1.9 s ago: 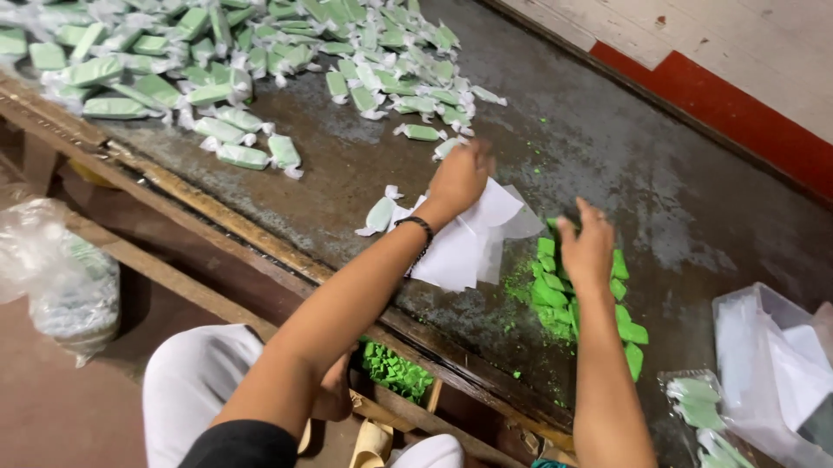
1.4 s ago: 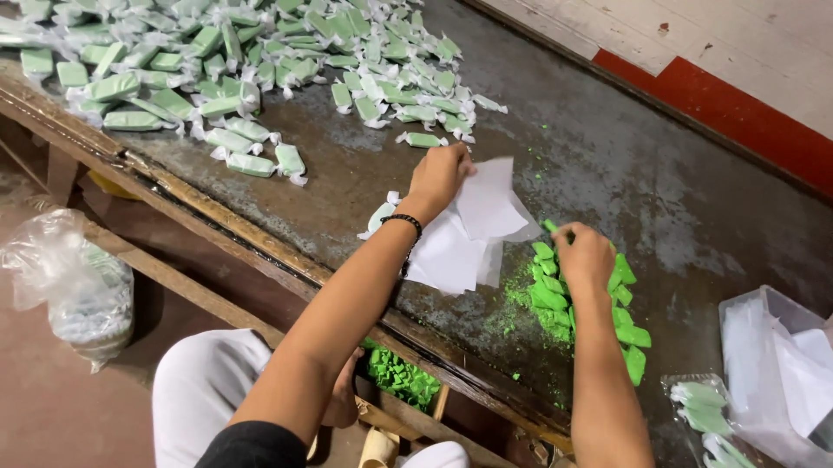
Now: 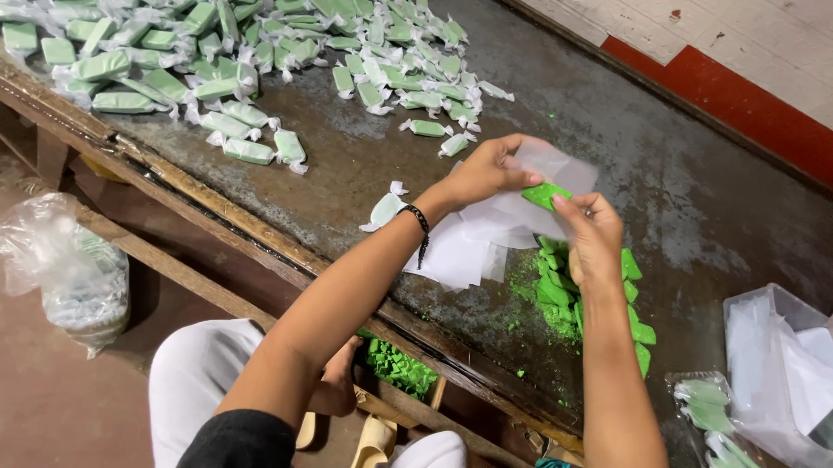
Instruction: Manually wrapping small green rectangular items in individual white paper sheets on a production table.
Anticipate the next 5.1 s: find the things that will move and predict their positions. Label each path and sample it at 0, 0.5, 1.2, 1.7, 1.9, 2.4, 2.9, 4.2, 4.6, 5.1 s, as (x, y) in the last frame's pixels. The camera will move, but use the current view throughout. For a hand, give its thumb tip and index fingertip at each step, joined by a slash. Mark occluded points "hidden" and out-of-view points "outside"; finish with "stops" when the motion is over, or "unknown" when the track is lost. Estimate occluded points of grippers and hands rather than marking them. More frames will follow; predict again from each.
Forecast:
white wrapping paper sheet: (549, 189) (553, 198) (567, 201) (559, 185) (555, 185) (569, 205) (585, 203) hidden hidden hidden
green rectangular piece: (545, 195) (546, 198) (563, 202) (551, 193) (555, 194) (566, 204) (583, 203) hidden hidden hidden
white wrapping paper sheet: hidden hidden hidden hidden hidden hidden hidden (499, 214) (516, 227) (535, 225)
green rectangular piece: hidden hidden hidden hidden hidden hidden hidden hidden (576, 232) (544, 222)
left hand: (541, 179)/(548, 147) (545, 183)/(558, 143) (530, 199)/(559, 130) (543, 185)/(534, 176) (553, 195)/(551, 143) (555, 213)/(560, 197) (566, 209)/(559, 223) (492, 179)/(494, 183) (517, 180)/(523, 177) (546, 215)/(552, 145)
right hand: (554, 195)/(571, 200) (555, 197)/(565, 195) (573, 205)/(572, 206) (564, 206)/(582, 205) (589, 203)/(602, 187) (576, 212)/(580, 207) (612, 199)/(619, 208) (581, 255)/(574, 256) (589, 238)/(579, 234) (558, 221)/(586, 200)

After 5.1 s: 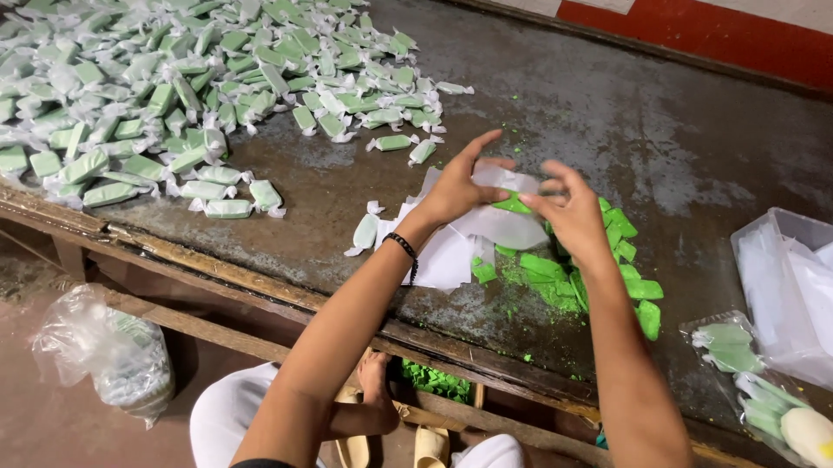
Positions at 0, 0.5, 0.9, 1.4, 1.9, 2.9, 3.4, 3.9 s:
white wrapping paper sheet: (505, 208) (520, 191) (540, 190) (524, 181) (535, 181) hidden hidden hidden
green rectangular piece: (513, 203) (521, 186) (530, 187) (523, 195) (534, 181) hidden hidden hidden
green rectangular piece: hidden hidden hidden hidden hidden (533, 260) (533, 206) (526, 206)
left hand: (510, 197)/(500, 130) (506, 185)/(505, 138) (526, 195)/(522, 169) (526, 184)/(510, 157) (521, 186)/(525, 166) (456, 185)/(436, 164) (455, 164)/(436, 176) (459, 191)/(454, 182)
right hand: (524, 199)/(550, 172) (532, 186)/(536, 183) (541, 187)/(541, 184) (535, 192)/(551, 157) (561, 183)/(566, 180) (538, 266)/(541, 253) (542, 212)/(548, 198) (535, 209)/(542, 196)

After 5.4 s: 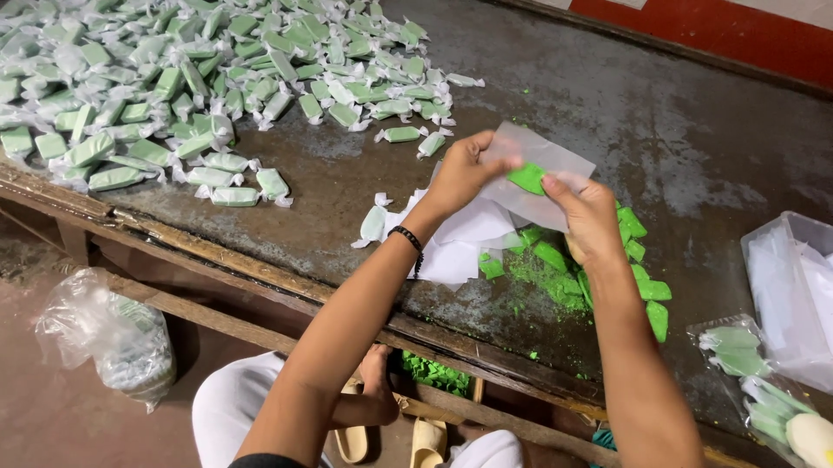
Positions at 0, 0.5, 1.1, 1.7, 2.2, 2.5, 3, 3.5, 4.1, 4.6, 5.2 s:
green rectangular piece: (528, 178) (529, 170) (539, 178) (549, 180) hidden hidden hidden hidden hidden hidden hidden
white wrapping paper sheet: hidden hidden hidden hidden (471, 214) (470, 210) (495, 198) (521, 194) (542, 176) (537, 174) (545, 184)
green rectangular piece: hidden hidden hidden hidden hidden hidden (505, 212) (515, 194) (540, 175) (533, 185) (542, 184)
left hand: (519, 156)/(522, 136) (533, 170)/(520, 161) (536, 193)/(537, 174) (534, 178)/(521, 193) (470, 163)/(463, 138) (449, 175)/(445, 179) (500, 189)/(498, 183) (510, 192)/(516, 147) (488, 157)/(493, 90) (541, 185)/(534, 149) (535, 187)/(537, 173)
right hand: (547, 177)/(550, 173) (555, 181)/(555, 154) (563, 184)/(569, 175) (582, 166)/(593, 173) (551, 240)/(558, 237) (553, 242)/(560, 230) (514, 217)/(521, 201) (525, 192)/(543, 163) (554, 178)/(555, 177) (539, 193)/(562, 142) (563, 186)/(567, 180)

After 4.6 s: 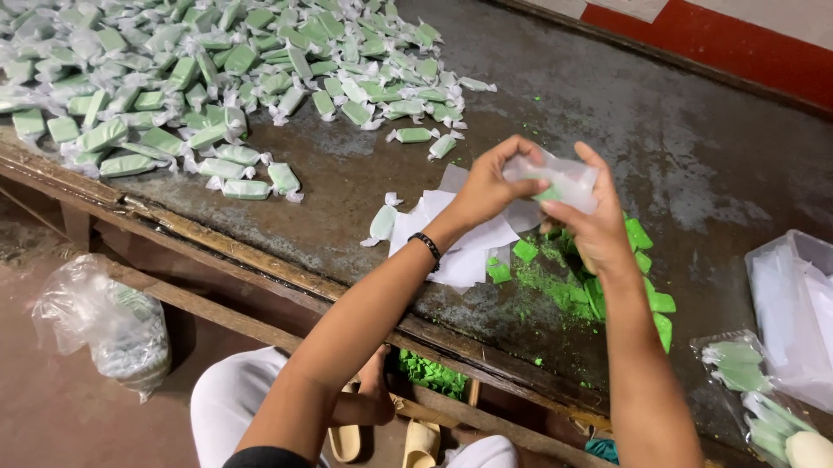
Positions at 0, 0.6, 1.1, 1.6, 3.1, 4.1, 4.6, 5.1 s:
white wrapping paper sheet: (552, 181) (559, 191) (568, 191) (567, 211) hidden hidden hidden hidden
green rectangular piece: (547, 191) (555, 191) (569, 190) (567, 211) hidden hidden hidden hidden
handful of green pieces: hidden hidden hidden hidden hidden (546, 235) (616, 211) (577, 202)
left hand: (555, 191)/(550, 155) (549, 193)/(552, 180) (552, 203)/(560, 179) (555, 223)/(549, 211) (391, 236)/(397, 239) (392, 240)/(401, 240) (394, 235)/(405, 235) (394, 233)/(406, 234)
right hand: (553, 199)/(577, 150) (575, 193)/(579, 188) (601, 183)/(603, 187) (577, 200)/(588, 201) outside (544, 247)/(547, 229) (613, 217)/(606, 200) (577, 213)/(576, 183)

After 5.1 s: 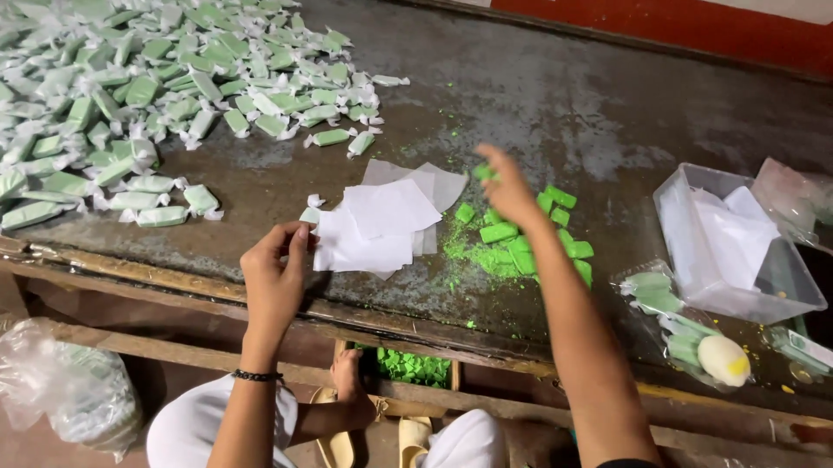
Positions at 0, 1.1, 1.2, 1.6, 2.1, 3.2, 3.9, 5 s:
handful of green pieces: (484, 173) (549, 172) (528, 183) (505, 199) (536, 178) (520, 232) (429, 411) hidden
right hand: (486, 184)/(480, 155) (559, 136)/(541, 152) (521, 171)/(516, 176) (487, 209)/(482, 200) (530, 161)/(521, 157) (513, 243)/(519, 232) (431, 399)/(433, 401) (495, 273)/(485, 262)

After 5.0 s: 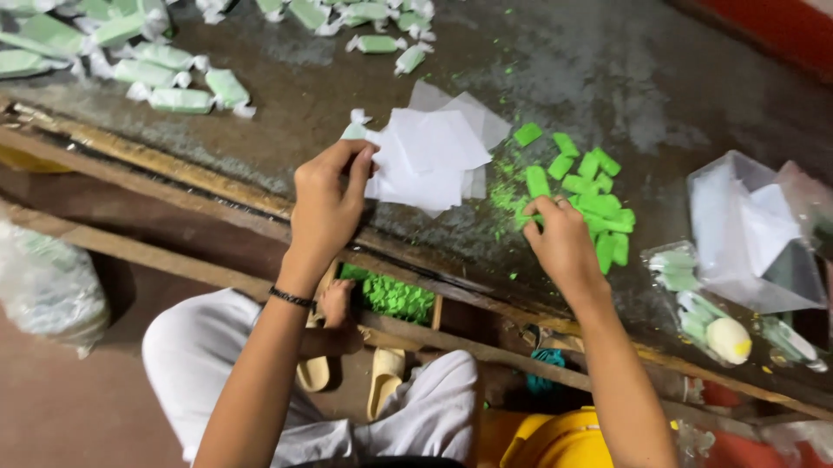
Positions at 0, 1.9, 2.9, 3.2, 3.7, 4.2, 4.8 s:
green piece: (532, 218) (508, 428) hidden hidden hidden hidden hidden
green rectangular piece: hidden (663, 177) (630, 180) (645, 191) (645, 191) hidden hidden
few green fragments: hidden hidden hidden hidden (592, 229) (627, 159) (630, 180)
right hand: (533, 227)/(526, 214) (532, 424)/(516, 425) (611, 198)/(621, 179) (585, 206)/(583, 184) (582, 239)/(582, 222) (640, 143)/(628, 148) (641, 144)/(635, 153)

